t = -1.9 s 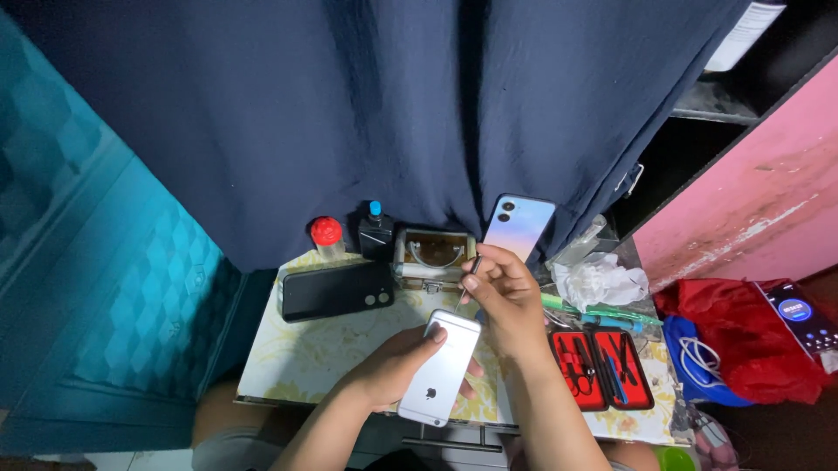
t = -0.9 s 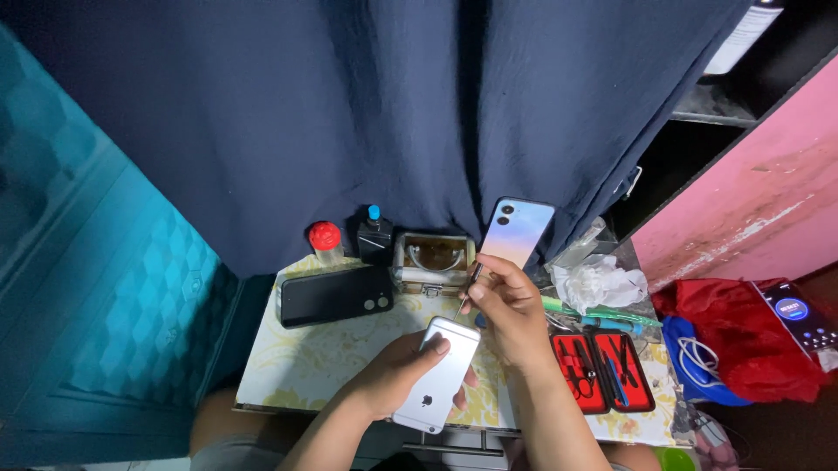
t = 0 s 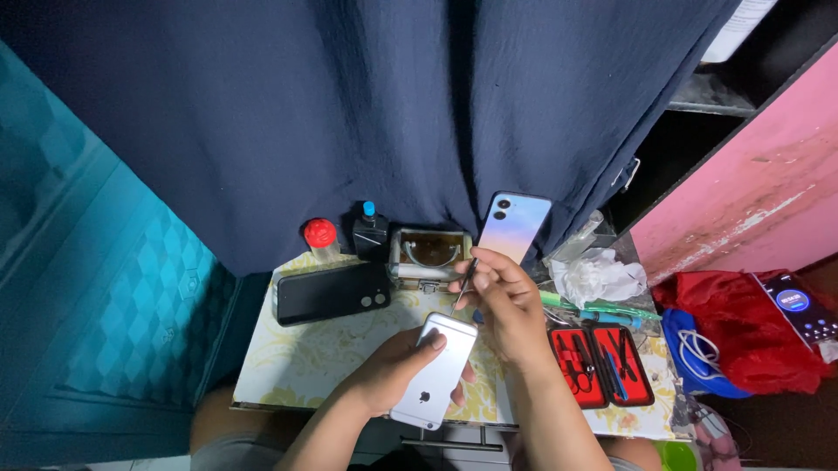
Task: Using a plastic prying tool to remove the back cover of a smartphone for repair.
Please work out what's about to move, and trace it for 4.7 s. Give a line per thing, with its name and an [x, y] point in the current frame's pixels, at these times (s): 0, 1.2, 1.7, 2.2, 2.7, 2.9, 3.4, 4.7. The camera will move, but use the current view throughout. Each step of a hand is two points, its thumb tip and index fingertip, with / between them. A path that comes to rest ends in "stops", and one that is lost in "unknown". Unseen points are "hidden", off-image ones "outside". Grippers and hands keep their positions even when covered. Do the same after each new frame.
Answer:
silver iPhone: [433, 372] [435, 373] [434, 372] [434, 372] [435, 372] [436, 373] [436, 373] [406, 387]
small black screwdriver: [466, 280] [465, 282] [467, 283] [469, 284] [471, 283] [470, 284] [469, 282] [448, 273]
left hand: [446, 337]/[464, 354] [447, 338]/[464, 357] [448, 340]/[468, 365] [449, 341]/[466, 354] [449, 339]/[466, 356] [449, 341]/[464, 354] [448, 339]/[465, 353] [410, 356]/[439, 363]
right hand: [478, 280]/[472, 254] [477, 278]/[469, 254] [478, 282]/[472, 254] [474, 284]/[474, 255] [481, 284]/[476, 256] [472, 287]/[476, 259] [480, 283]/[474, 255] [456, 278]/[448, 273]

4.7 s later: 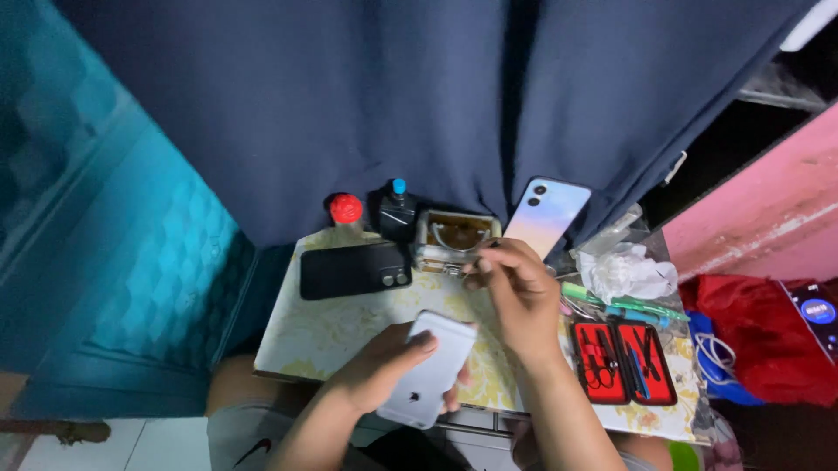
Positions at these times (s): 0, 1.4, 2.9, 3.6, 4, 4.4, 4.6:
silver iPhone: [427, 370] [350, 359] [429, 322] [435, 322] [437, 324] [439, 326] [447, 328]
small black screwdriver: [477, 258] [505, 273] hidden hidden hidden hidden hidden
clear suction cup with ring: hidden hidden hidden hidden hidden [553, 269] [505, 310]
left hand: [434, 339]/[461, 348] [358, 329]/[387, 341] [420, 295]/[415, 277] [431, 292]/[438, 287] [418, 289]/[442, 292] [419, 290]/[449, 288] [444, 311]/[448, 281]
right hand: [485, 263]/[477, 258] [497, 315]/[489, 268] [491, 344]/[495, 347] [543, 274]/[554, 273] [551, 276]/[550, 274] [566, 283]/[563, 280] [520, 318]/[516, 310]

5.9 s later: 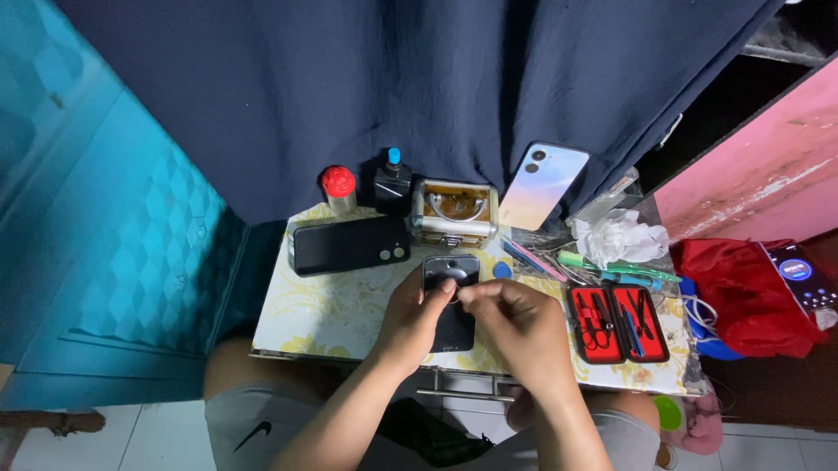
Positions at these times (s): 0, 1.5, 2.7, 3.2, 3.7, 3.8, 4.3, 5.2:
silver iPhone: [450, 307] [453, 308] [449, 312] [450, 314] [444, 314] [444, 314] [426, 308] [439, 320]
clear suction cup with ring: [450, 277] [454, 277] [460, 285] [457, 294] [450, 293] [451, 293] [430, 284] [447, 300]
blue plastic prying pick: [503, 271] [503, 271] [503, 271] [503, 271] [503, 271] [503, 271] [504, 268] [460, 266]
left hand: [448, 282]/[457, 272] [447, 277]/[456, 252] [433, 278]/[465, 257] [430, 289]/[466, 264] [428, 286]/[461, 260] [427, 285]/[460, 260] [399, 273]/[431, 243] [414, 279]/[463, 269]
right hand: [470, 293]/[466, 296] [463, 300]/[467, 292] [451, 316]/[475, 308] [441, 320]/[470, 330] [436, 319]/[469, 330] [435, 323]/[464, 312] [503, 274]/[512, 267] [464, 266]/[456, 260]

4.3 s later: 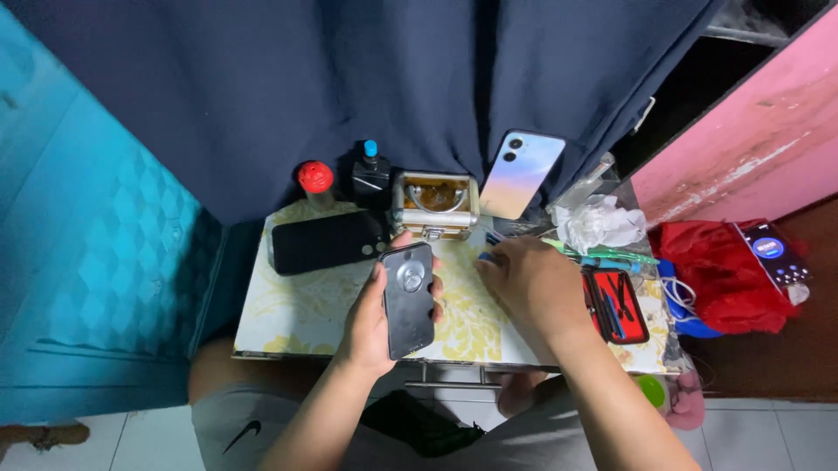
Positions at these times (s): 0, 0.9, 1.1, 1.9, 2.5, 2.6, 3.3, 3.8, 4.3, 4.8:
silver iPhone: [409, 301] [422, 312] [426, 311] [416, 301] [407, 299] [404, 298] [410, 293] [415, 295] [412, 295] [406, 294]
clear suction cup with ring: [411, 276] [429, 292] [433, 291] [410, 273] [394, 272] [394, 272] [403, 272] [409, 273] [409, 267] [401, 266]
blue plastic prying pick: [486, 258] [438, 256] [445, 251] [465, 279] [445, 292] [445, 294] [449, 285] [460, 277] hidden hidden
left hand: [379, 267]/[411, 236] [396, 272]/[444, 261] [402, 266]/[454, 269] [431, 285]/[420, 259] [417, 280]/[403, 259] [419, 280]/[401, 261] [427, 282]/[405, 257] [442, 281]/[417, 257] [378, 256]/[402, 228] [370, 253]/[393, 224]
right hand: [484, 264]/[494, 257] [442, 256]/[433, 251] [450, 256]/[439, 248] [464, 284]/[473, 281] [444, 299]/[452, 296] [444, 301]/[453, 299] [448, 293]/[458, 290] [460, 285]/[467, 282] [420, 290]/[420, 279] [414, 283]/[417, 272]

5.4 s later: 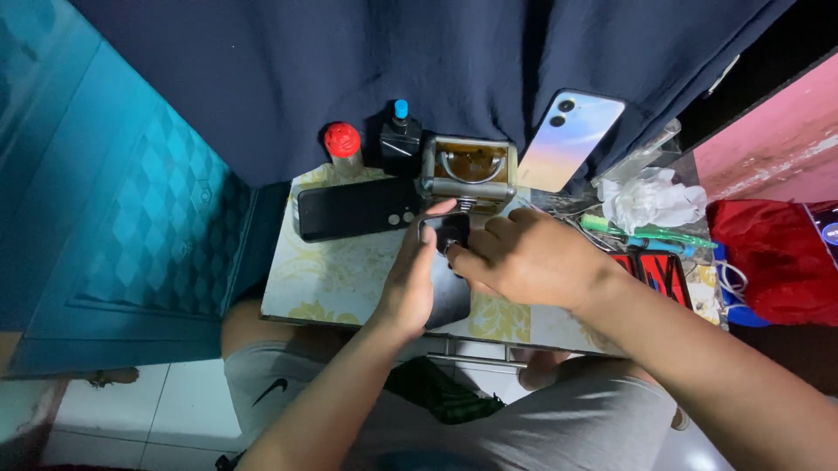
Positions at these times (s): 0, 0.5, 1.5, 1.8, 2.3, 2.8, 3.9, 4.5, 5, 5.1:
silver iPhone: [446, 272] [448, 274] [449, 275] [449, 276] [451, 274] [447, 276] [435, 268] [459, 253] [441, 252] [439, 253]
clear suction cup with ring: [449, 242] [451, 242] [459, 249] [457, 248] [457, 252] [454, 250] [426, 241] [441, 239] [423, 241] [422, 242]
blue plastic prying pick: hidden hidden hidden hidden [482, 289] [477, 290] [479, 269] [520, 261] [484, 267] [483, 268]
left hand: [414, 227]/[436, 203] [429, 227]/[454, 207] [425, 224]/[457, 208] [432, 223]/[464, 205] [426, 233]/[464, 214] [424, 233]/[462, 215] [469, 237]/[441, 230] [476, 239]/[450, 223] [455, 240]/[437, 229] [453, 240]/[436, 233]
right hand: [461, 256]/[476, 256] [469, 257]/[477, 246] [478, 263]/[479, 268] [468, 272]/[478, 270] [445, 269]/[468, 278] [451, 266]/[465, 278] [483, 268]/[486, 269] [522, 265]/[531, 264] [481, 287]/[486, 281] [477, 288]/[484, 282]

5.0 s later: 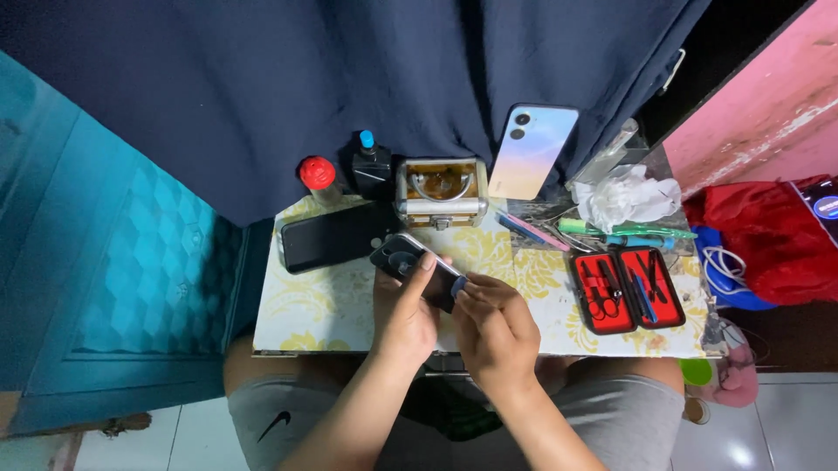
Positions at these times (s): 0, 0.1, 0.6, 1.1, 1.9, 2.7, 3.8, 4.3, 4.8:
silver iPhone: [419, 272] [418, 274] [416, 275] [418, 272] [418, 274] [423, 274] [447, 278] [436, 274] [520, 276]
clear suction cup with ring: [401, 263] [400, 264] [398, 264] [402, 262] [402, 263] [410, 263] [441, 262] [416, 256] [503, 293]
blue plastic prying pick: [460, 284] [459, 285] [457, 286] [461, 287] [461, 288] [462, 282] [480, 243] [500, 287] [527, 224]
left hand: [430, 259]/[415, 250] [429, 260]/[414, 254] [427, 258]/[404, 246] [433, 254]/[405, 245] [436, 253]/[407, 244] [443, 257]/[415, 246] [468, 256]/[444, 248] [436, 249]/[422, 236] [483, 288]/[479, 252]
right hand: [458, 303]/[462, 297] [455, 304]/[460, 298] [457, 294]/[460, 292] [460, 293]/[467, 293] [460, 292]/[466, 294] [464, 284]/[472, 285] [477, 245]/[488, 247] [495, 291]/[498, 294] [517, 238]/[530, 232]

